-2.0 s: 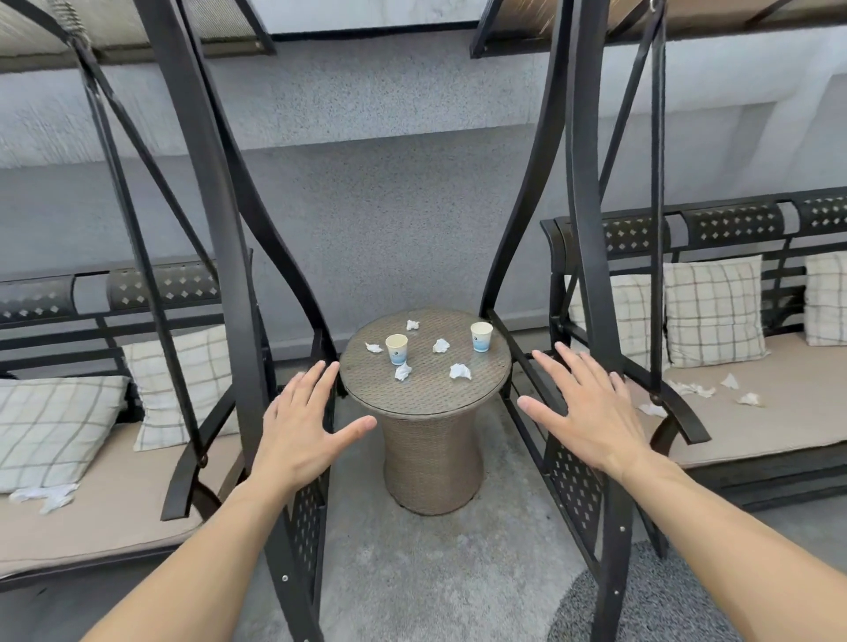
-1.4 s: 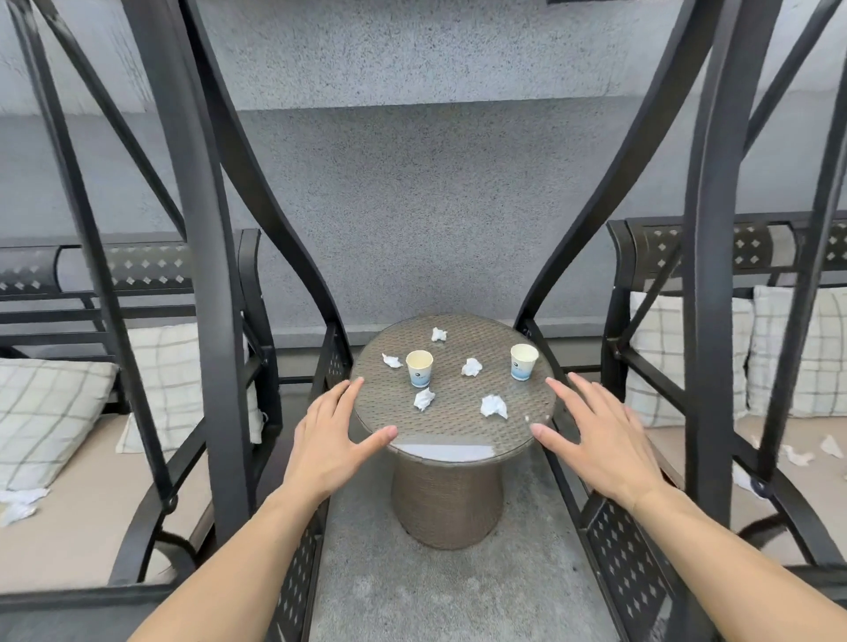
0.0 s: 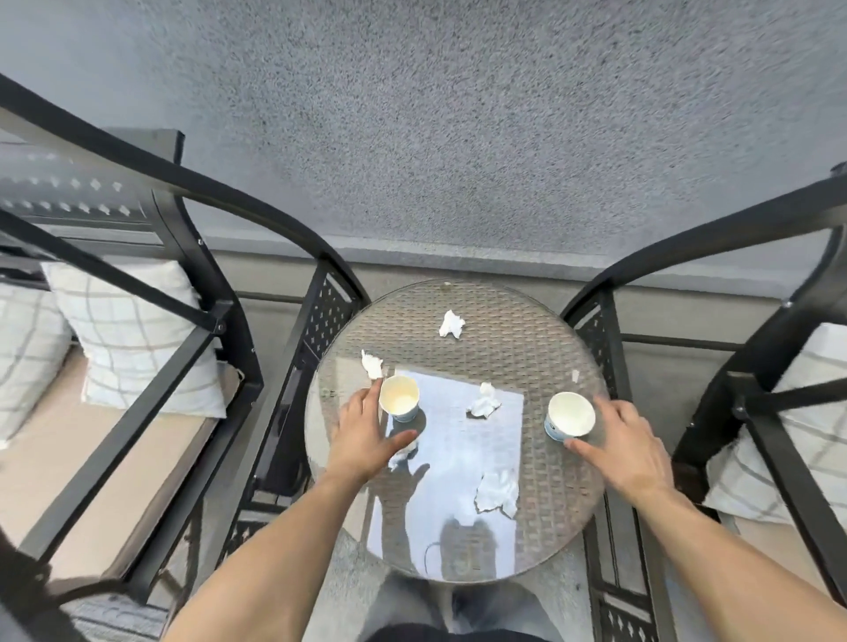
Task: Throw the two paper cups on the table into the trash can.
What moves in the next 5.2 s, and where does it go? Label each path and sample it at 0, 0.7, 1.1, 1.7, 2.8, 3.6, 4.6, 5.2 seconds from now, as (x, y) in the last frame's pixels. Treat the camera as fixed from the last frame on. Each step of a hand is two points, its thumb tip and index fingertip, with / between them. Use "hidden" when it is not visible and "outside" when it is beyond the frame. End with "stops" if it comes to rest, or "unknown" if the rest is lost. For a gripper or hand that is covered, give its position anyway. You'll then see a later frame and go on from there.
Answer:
paper cup with yellowish inside: (400, 398) (403, 398) (386, 389) (290, 488) hidden hidden hidden hidden
paper cup with white inside: (569, 417) (556, 415) (526, 386) (397, 401) outside outside hidden hidden
left hand: (416, 429)/(377, 377) (420, 403)/(386, 373) (399, 399)/(369, 368) (319, 491)/(262, 477) unknown
right hand: (566, 437)/(593, 393) (541, 423)/(566, 391) (510, 398)/(532, 359) (393, 426)/(385, 370) outside unknown

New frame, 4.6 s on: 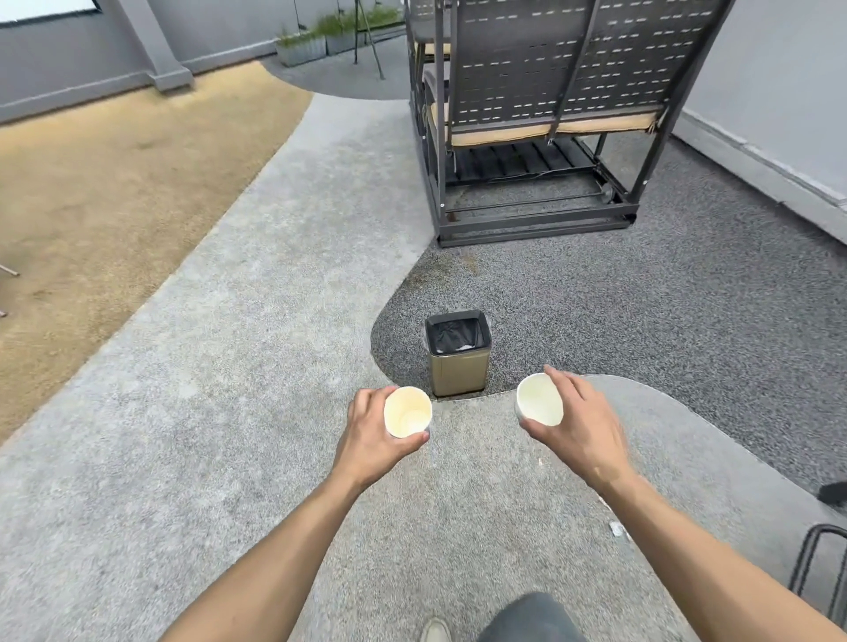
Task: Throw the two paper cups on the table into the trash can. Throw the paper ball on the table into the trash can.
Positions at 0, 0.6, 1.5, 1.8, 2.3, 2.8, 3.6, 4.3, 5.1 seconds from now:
paper cup with yellowish inside: (408, 413) (445, 278) (440, 292) (446, 319) (447, 330) hidden hidden hidden hidden
paper cup with white inside: (539, 400) (522, 262) (478, 281) (472, 312) (461, 325) (461, 325) hidden hidden hidden
left hand: (430, 428)/(397, 382) (465, 282)/(433, 263) (448, 300)/(431, 284) (450, 326)/(439, 311) (455, 339)/(442, 322) (477, 254)/(468, 246) (669, 299)/(712, 277) unknown
right hand: (520, 414)/(546, 362) (516, 268)/(525, 239) (472, 288)/(482, 270) (468, 320)/(475, 305) (459, 333)/(468, 317) (480, 251)/(494, 246) (717, 324)/(801, 325) unknown

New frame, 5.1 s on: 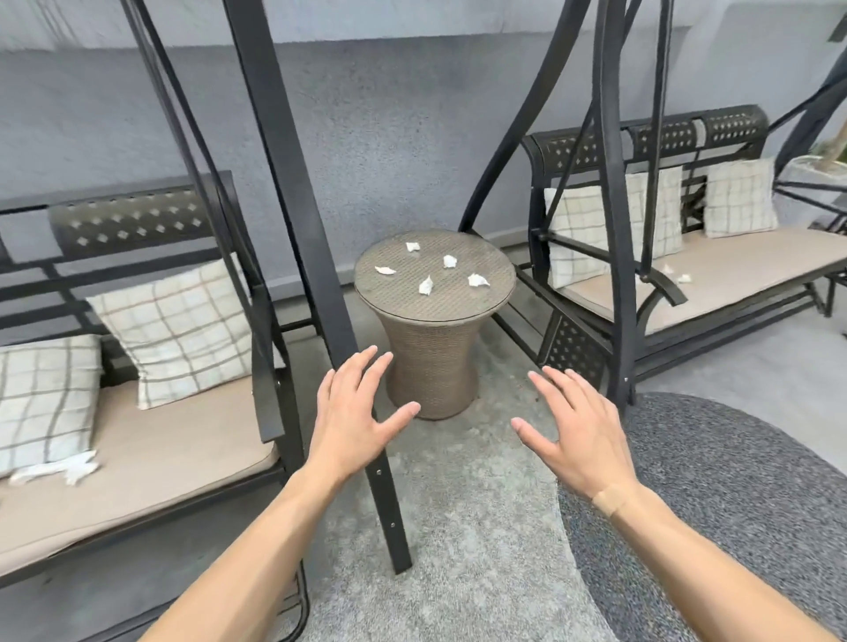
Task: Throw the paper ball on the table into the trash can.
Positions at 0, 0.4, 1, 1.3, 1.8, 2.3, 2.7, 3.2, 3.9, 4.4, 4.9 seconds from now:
crumpled white paper ball: (426, 285) (426, 285) (426, 285) (426, 285) (426, 285) (426, 285) (426, 285) (412, 275) (392, 261) (388, 272) (399, 250)
large crumpled white paper ball: (478, 279) (478, 279) (478, 279) (478, 279) (478, 279) (478, 279) (478, 279) (475, 283) (448, 259) (443, 268) (441, 250)
left hand: (412, 403)/(387, 354) (480, 315)/(456, 284) (482, 263)/(458, 247) (458, 249)/(438, 240) (432, 251)/(420, 242) (436, 265)/(428, 256) (438, 276)/(429, 269) (431, 284)/(432, 283) (395, 264)/(389, 258) (389, 275)/(383, 273) (400, 252)/(398, 248)
right hand: (517, 419)/(534, 372) (556, 319)/(566, 290) (544, 251)/(547, 232) (509, 237)/(512, 221) (478, 238)/(482, 226) (478, 254)/(475, 243) (481, 270)/(473, 262) (479, 283)/(468, 278) (450, 259)/(448, 259) (449, 263)/(442, 264) (445, 247)/(438, 246)

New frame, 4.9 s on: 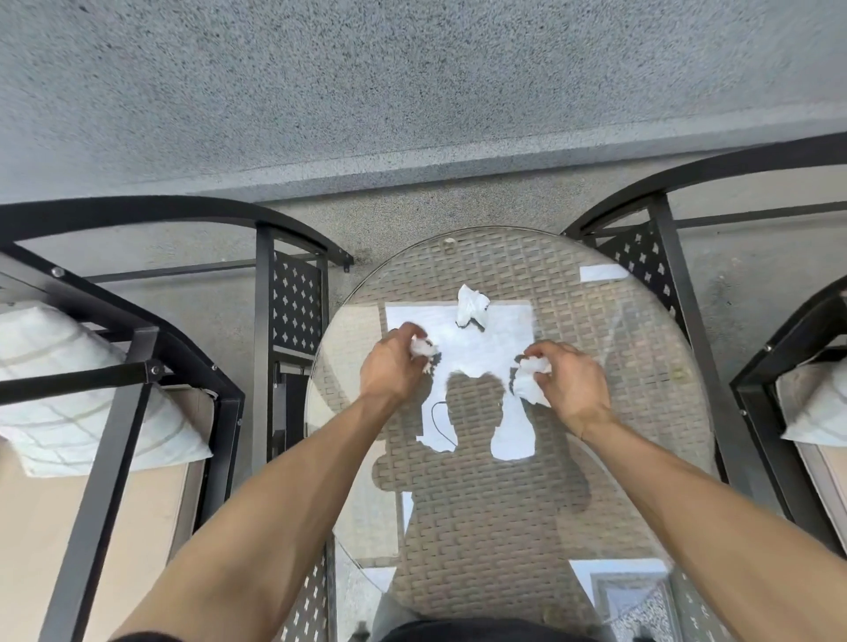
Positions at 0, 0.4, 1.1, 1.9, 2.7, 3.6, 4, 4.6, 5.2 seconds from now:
crumpled white paper ball: (422, 348) (480, 307) (412, 371) outside outside hidden hidden hidden hidden
large crumpled white paper ball: (531, 379) (547, 383) (514, 388) (334, 627) outside hidden hidden hidden hidden
left hand: (423, 354)/(425, 331) (468, 320)/(478, 284) (414, 379)/(417, 369) outside unknown
right hand: (546, 371)/(530, 351) (565, 376)/(549, 354) (518, 392)/(509, 365) outside outside unknown

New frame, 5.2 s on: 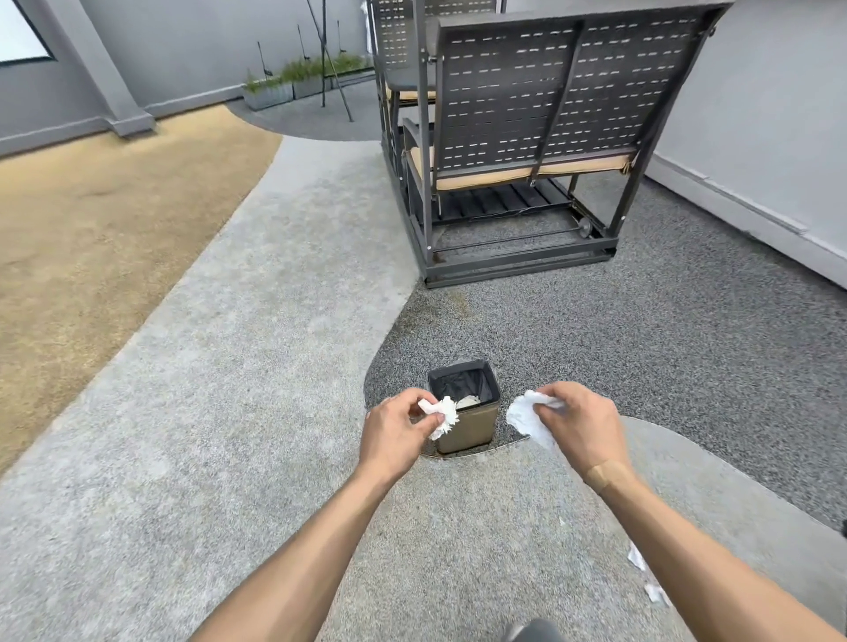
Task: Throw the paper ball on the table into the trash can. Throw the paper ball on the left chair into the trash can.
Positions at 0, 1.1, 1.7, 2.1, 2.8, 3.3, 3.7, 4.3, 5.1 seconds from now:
crumpled white paper ball: (441, 414) (452, 318) (445, 370) (449, 391) (453, 398) (453, 398) hidden hidden hidden
large crumpled white paper ball: (532, 416) (506, 329) (487, 382) (482, 394) (465, 395) (465, 395) (465, 395) hidden hidden
left hand: (444, 412)/(439, 399) (455, 307)/(452, 304) (446, 355)/(443, 355) (447, 376)/(444, 375) (458, 317)/(453, 306) (516, 231)/(514, 211) (638, 248)/(647, 222) outside outside
right hand: (541, 402)/(538, 396) (511, 306)/(509, 302) (489, 360)/(488, 358) (486, 376)/(485, 369) (491, 321)/(496, 308) (553, 246)/(574, 227) (692, 286)/(739, 261) outside outside

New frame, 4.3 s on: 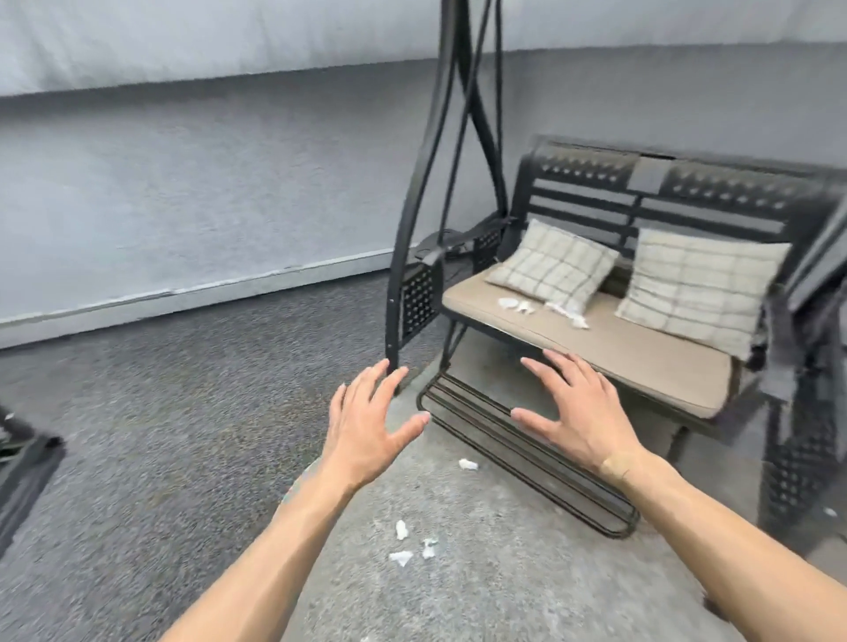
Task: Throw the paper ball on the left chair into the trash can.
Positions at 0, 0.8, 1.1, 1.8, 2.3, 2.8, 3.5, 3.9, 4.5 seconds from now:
crumpled white tissue: (508, 303) (508, 303) (508, 303) (508, 303) (508, 303) (508, 303) (508, 303) (512, 301) (532, 306)
small white tissue scrap: (580, 323) (580, 323) (580, 323) (580, 323) (580, 323) (580, 323) (580, 323) (578, 320) (567, 309)
left hand: (424, 412)/(403, 367) (470, 311)/(462, 286) (463, 284)/(458, 264) (498, 249)/(491, 237) (535, 230)/(527, 222) (525, 234)/(521, 226) (508, 294)/(514, 286) (508, 307)/(511, 306) (528, 311)/(529, 310)
right hand: (517, 410)/(528, 356) (536, 326)/(556, 299) (522, 300)/(542, 276) (550, 260)/(564, 243) (588, 248)/(601, 235) (575, 247)/(588, 238) (571, 309)/(577, 305) (577, 323)/(576, 325) (567, 312)/(566, 312)

